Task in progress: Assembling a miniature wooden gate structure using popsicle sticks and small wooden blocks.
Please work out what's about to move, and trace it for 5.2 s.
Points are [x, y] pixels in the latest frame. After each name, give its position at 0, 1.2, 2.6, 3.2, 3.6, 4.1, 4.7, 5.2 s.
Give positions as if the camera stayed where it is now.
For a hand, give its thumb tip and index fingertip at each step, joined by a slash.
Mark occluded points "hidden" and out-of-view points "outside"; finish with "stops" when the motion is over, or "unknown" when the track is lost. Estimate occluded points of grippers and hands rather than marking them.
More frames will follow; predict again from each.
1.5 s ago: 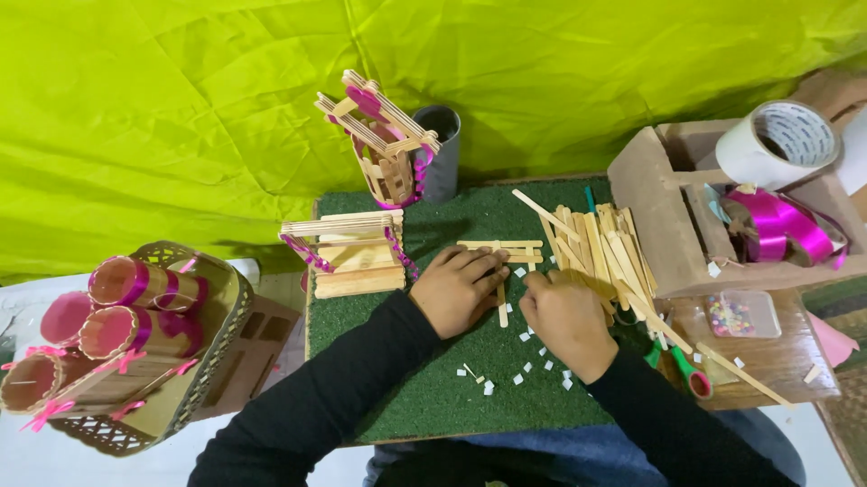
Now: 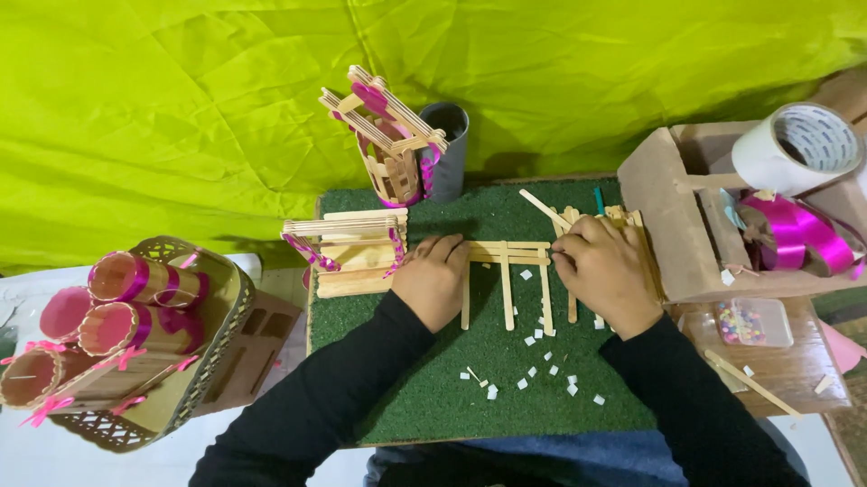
left hand: [461, 264]/[468, 241] [478, 286]/[482, 259] [480, 284]/[482, 263] [481, 281]/[483, 261] [536, 360]/[547, 313] [535, 372]/[541, 324] stops
right hand: [559, 261]/[560, 249] [548, 264]/[546, 247] [546, 261]/[545, 249] [546, 261]/[546, 248] [547, 261]/[547, 256] [547, 257]/[551, 260] [515, 260]/[525, 268] [514, 255]/[526, 267]

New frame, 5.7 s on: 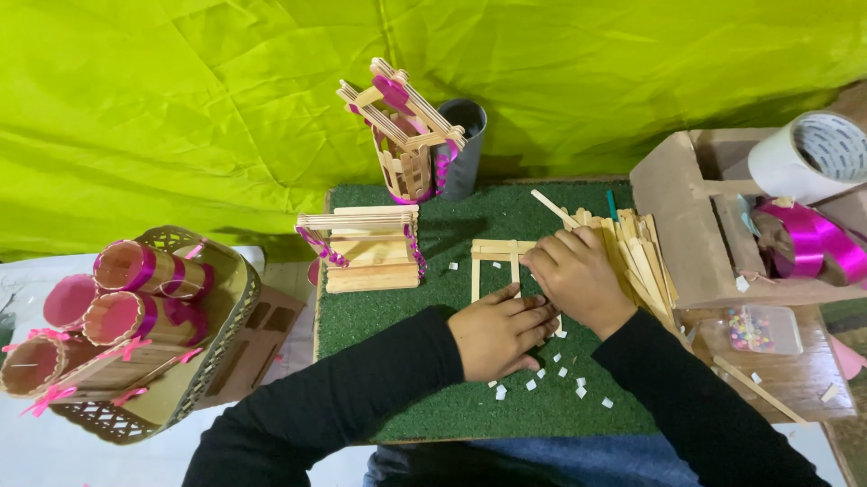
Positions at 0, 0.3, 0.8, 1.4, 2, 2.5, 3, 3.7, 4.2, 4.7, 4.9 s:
left hand: [544, 369]/[553, 325] [545, 371]/[553, 326] [545, 369]/[553, 324] [548, 371]/[551, 327] [537, 368]/[554, 318] [494, 300]/[482, 264] [534, 335]/[543, 301] [521, 372]/[528, 356] [495, 324]/[490, 288] stops
right hand: [527, 251]/[538, 259] [538, 255]/[542, 257] [542, 254]/[544, 259] [573, 242]/[573, 240] [620, 226]/[620, 211] [569, 265]/[570, 259] [624, 229]/[627, 217] [600, 294]/[599, 281] [519, 312]/[517, 294] stops

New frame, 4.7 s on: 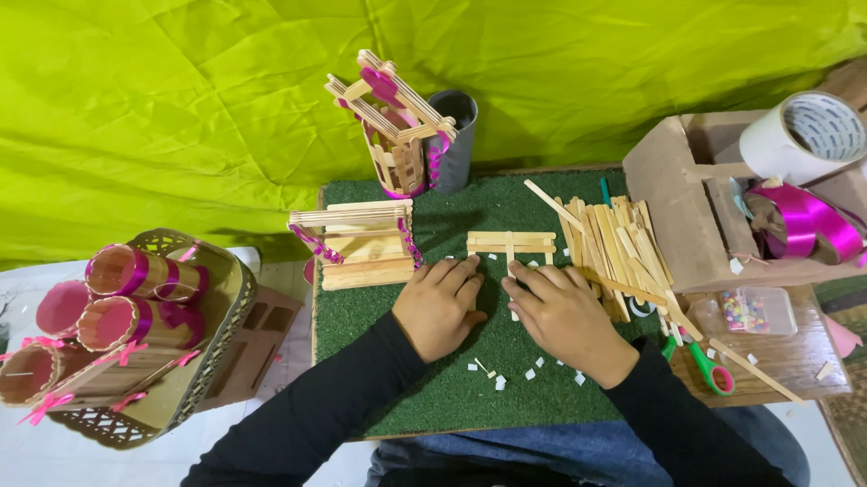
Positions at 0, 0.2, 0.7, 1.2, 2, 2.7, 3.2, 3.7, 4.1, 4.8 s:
single popsicle stick: [581, 269] [581, 269] [581, 269] [581, 269] [581, 269] [577, 259] [574, 258] [513, 254] [510, 258] [501, 254]
right hand: [507, 302]/[505, 284] [506, 301]/[505, 284] [504, 299]/[503, 283] [562, 277]/[549, 265] [627, 279]/[630, 277] [580, 276]/[597, 279] [591, 279]/[601, 278] [545, 260]/[525, 254] [535, 265]/[518, 256] [527, 263]/[519, 256]

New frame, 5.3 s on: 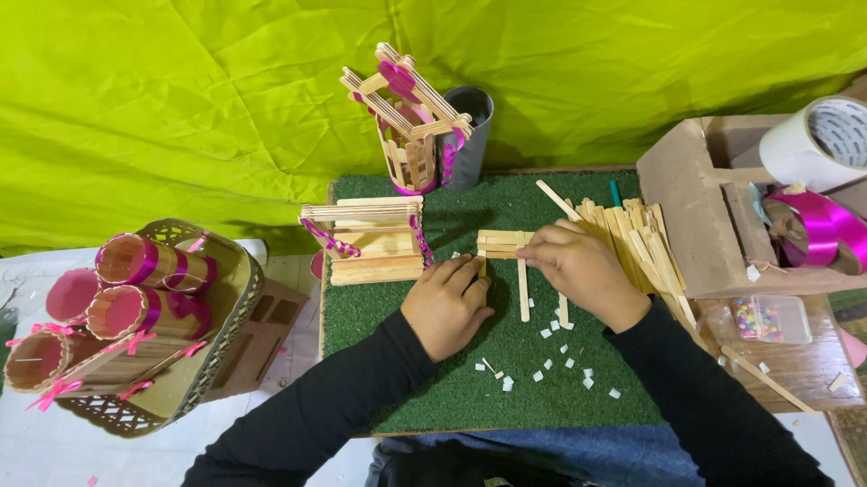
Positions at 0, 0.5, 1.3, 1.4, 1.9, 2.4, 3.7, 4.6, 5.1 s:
popsicle stick gate frame: [520, 261] [520, 261] [520, 261] [520, 261] [522, 248] stops
single popsicle stick: [513, 254] [513, 254] [519, 254] [519, 254] [541, 256] [557, 254] hidden hidden hidden
left hand: [492, 311]/[488, 278] [494, 310]/[487, 276] [492, 309]/[487, 273] [492, 309]/[487, 274] [534, 303]/[537, 262] [542, 264]/[547, 254] [548, 255]/[554, 251] [553, 258]/[554, 257] [551, 260]/[554, 262]
right hand: [529, 263]/[525, 259] [526, 263]/[525, 260] [558, 263]/[555, 262] [559, 261]/[555, 262] [578, 259]/[572, 251] [561, 291]/[571, 273] [563, 293]/[573, 266] [578, 283]/[576, 266] [577, 280]/[577, 268]

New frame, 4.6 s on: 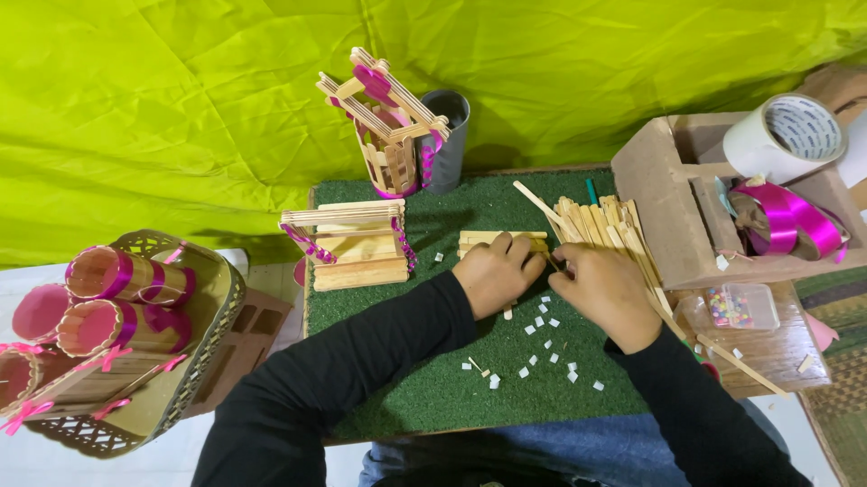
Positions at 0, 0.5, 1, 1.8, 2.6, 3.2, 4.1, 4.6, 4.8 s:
popsicle stick gate frame: [504, 241] [505, 240] [505, 240] [505, 240] [504, 240] [505, 241] [525, 246] stops
left hand: [534, 254]/[535, 253] [532, 256]/[535, 258] [531, 257]/[535, 257] [527, 254]/[526, 259] [533, 261]/[539, 253] [526, 259]/[527, 257] [522, 259]/[523, 241] [515, 254]/[521, 242] [514, 253]/[521, 242]
right hand: [560, 278]/[558, 262] [558, 275]/[558, 264] [562, 276]/[560, 265] [550, 284]/[555, 264] [562, 281]/[562, 271] [560, 272]/[558, 265] [546, 296]/[545, 280] stops

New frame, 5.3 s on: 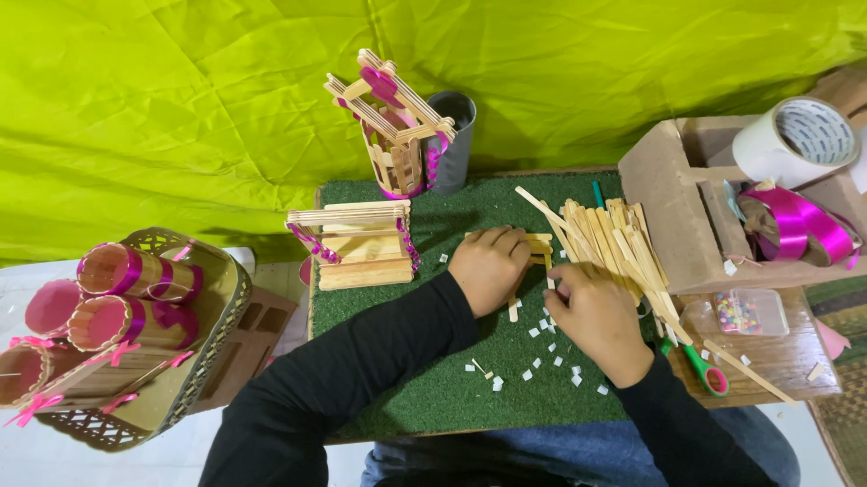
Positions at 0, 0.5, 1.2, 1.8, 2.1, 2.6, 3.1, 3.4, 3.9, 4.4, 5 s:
popsicle stick gate frame: [532, 248] [533, 247] [533, 247] [535, 247] [533, 246] [505, 258] stops
left hand: [528, 253]/[528, 243] [528, 252]/[526, 240] [521, 251]/[527, 244] [522, 251]/[528, 242] [524, 251]/[531, 237] [465, 279]/[472, 252] [460, 274]/[469, 254] [458, 276]/[467, 252] [469, 283]/[466, 246] [469, 286]/[466, 234] [470, 285]/[467, 234]
right hand: [550, 295]/[553, 278] [557, 290]/[571, 274] [554, 294]/[564, 278] [553, 295]/[561, 284] [564, 269]/[569, 253] [552, 270]/[538, 244] [555, 272]/[536, 245] [565, 264]/[546, 235] [551, 260]/[551, 239] [549, 261]/[548, 239] [548, 258]/[552, 251]

